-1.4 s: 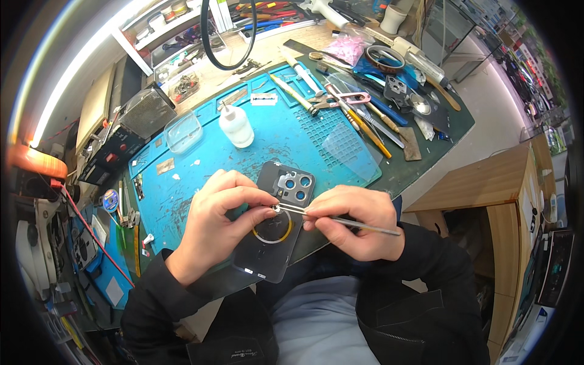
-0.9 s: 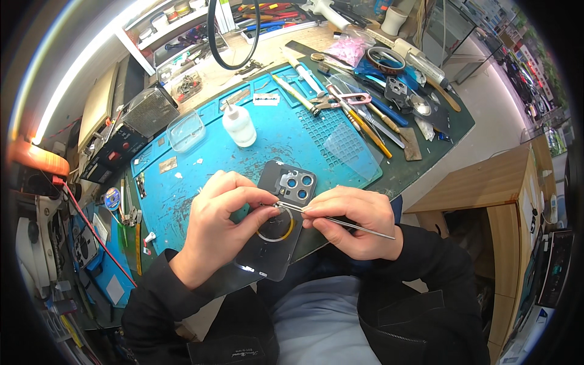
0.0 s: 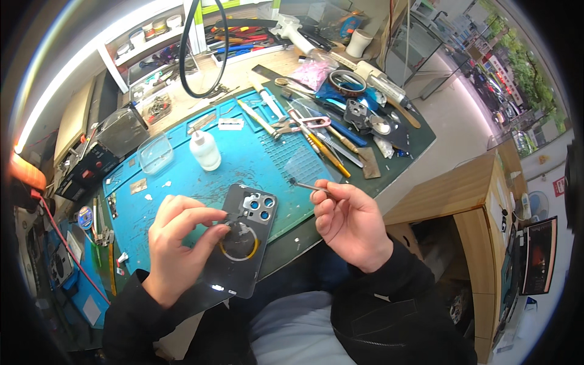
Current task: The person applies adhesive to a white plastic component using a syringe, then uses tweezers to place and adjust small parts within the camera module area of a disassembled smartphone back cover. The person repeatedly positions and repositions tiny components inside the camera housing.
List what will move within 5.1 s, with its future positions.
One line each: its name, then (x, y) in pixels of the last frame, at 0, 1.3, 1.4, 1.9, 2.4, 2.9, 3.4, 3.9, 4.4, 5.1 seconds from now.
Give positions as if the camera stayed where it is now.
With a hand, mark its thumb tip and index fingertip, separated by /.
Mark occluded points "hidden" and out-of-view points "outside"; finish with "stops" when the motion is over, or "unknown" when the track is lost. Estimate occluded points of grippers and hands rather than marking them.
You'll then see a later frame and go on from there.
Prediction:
metal tweezers: (312, 188) (321, 199) (321, 204) (302, 196) (299, 197) stops
tiny metal phone component: (292, 182) (269, 206) (264, 215) (253, 216) (249, 217) stops
left hand: (224, 230)/(220, 216) (218, 221)/(217, 212) (220, 223)/(217, 211) (259, 303)/(248, 255) (264, 293)/(242, 239) (264, 283)/(239, 230) (269, 282)/(242, 228) stops
right hand: (337, 184)/(317, 182) (320, 199)/(301, 197) (310, 206)/(295, 204) (290, 212)/(278, 208) (285, 213)/(273, 209) unknown

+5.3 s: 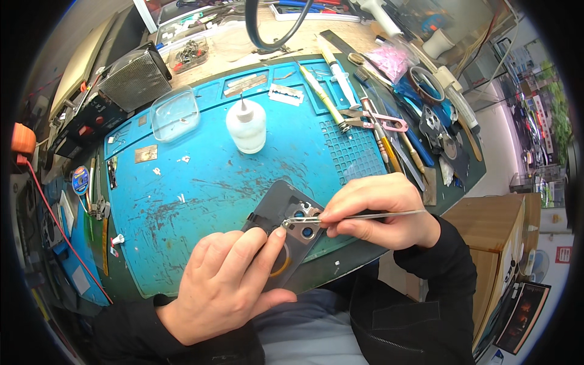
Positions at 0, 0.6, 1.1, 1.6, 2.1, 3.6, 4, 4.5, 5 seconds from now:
metal tweezers: (357, 216) (357, 225) (356, 225) (354, 227) (354, 227) hidden (354, 230) stops

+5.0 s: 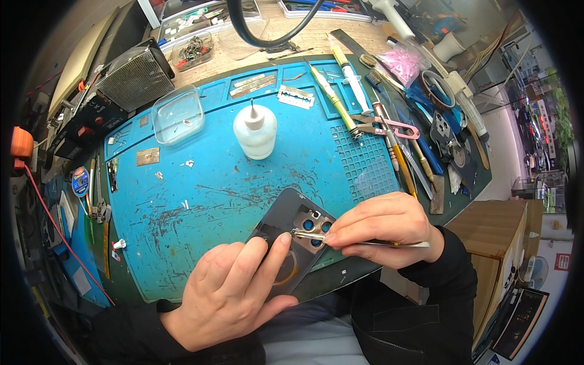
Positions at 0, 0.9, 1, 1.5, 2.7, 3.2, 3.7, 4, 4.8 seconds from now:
metal tweezers: (362, 241) (363, 241) (363, 239) (365, 235) (364, 239) (364, 239) (363, 241) (372, 239) (341, 262)
dark phone back cover: (282, 251) (282, 251) (282, 251) (282, 251) (282, 251) (282, 251) (282, 251) (277, 252) (253, 254)
tiny metal phone component: (294, 232) (294, 232) (294, 232) (294, 232) (295, 231) (297, 231) (302, 231) (310, 233) (279, 253)

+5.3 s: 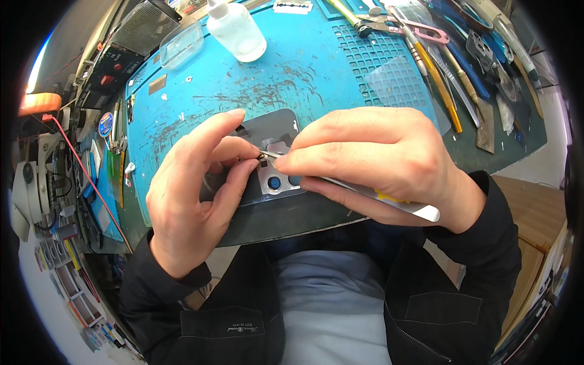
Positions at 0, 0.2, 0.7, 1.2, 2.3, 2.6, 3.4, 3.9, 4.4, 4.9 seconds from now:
left hand: (243, 162)/(240, 112) (242, 161)/(238, 105) (240, 159)/(225, 84) (232, 159)/(208, 73) (235, 160)/(205, 65) (233, 160)/(207, 66) (250, 163)/(219, 68) (248, 160)/(214, 66) (241, 170)/(219, 97) (242, 168)/(226, 108)
right hand: (316, 178)/(291, 164) (314, 179)/(288, 161) (308, 187)/(293, 160) (302, 187)/(289, 157) (298, 189)/(287, 157) (309, 183)/(294, 156) (309, 193)/(292, 155) unknown

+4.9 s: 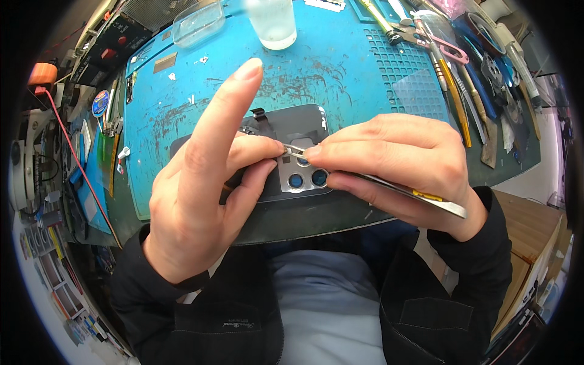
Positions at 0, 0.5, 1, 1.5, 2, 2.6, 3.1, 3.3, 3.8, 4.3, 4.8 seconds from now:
left hand: (255, 161)/(253, 94) (257, 162)/(261, 101) (254, 161)/(261, 104) (255, 158)/(245, 74) (260, 154)/(242, 57) (260, 155)/(269, 109) (261, 153)/(256, 82) (260, 153)/(252, 77) (260, 153)/(265, 102) (262, 154)/(263, 95) (260, 154)/(264, 97)
right hand: (333, 182)/(318, 155) (343, 173)/(322, 158) (343, 175)/(321, 157) (336, 180)/(318, 155) (332, 183)/(319, 154) (339, 177)/(326, 157) (332, 184)/(320, 162) (332, 182)/(319, 160) (336, 177)/(324, 159) stops

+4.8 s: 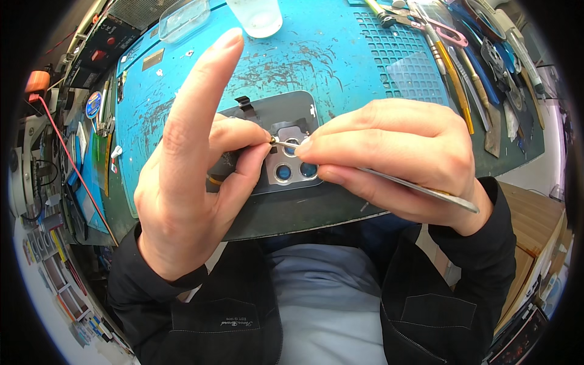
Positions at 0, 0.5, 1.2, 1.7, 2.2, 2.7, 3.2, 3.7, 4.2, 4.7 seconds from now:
metal tweezers: (376, 174) (372, 173) (366, 175) (365, 175) (372, 163) (372, 160) (373, 160) (371, 170) (372, 166) (376, 172)
left hand: (248, 146)/(246, 86) (247, 147)/(233, 61) (237, 159)/(238, 82) (263, 206)/(257, 151) (270, 212)/(260, 152) (270, 214)/(260, 155) (274, 219)/(265, 158) stops
right hand: (329, 170)/(313, 149) (329, 168)/(312, 147) (327, 175)/(309, 151) (327, 179)/(308, 150) (327, 178)/(312, 143) (329, 174)/(313, 142) (330, 175)/(314, 143) (333, 181)/(311, 150) (332, 180)/(314, 144) (338, 182)/(322, 154)

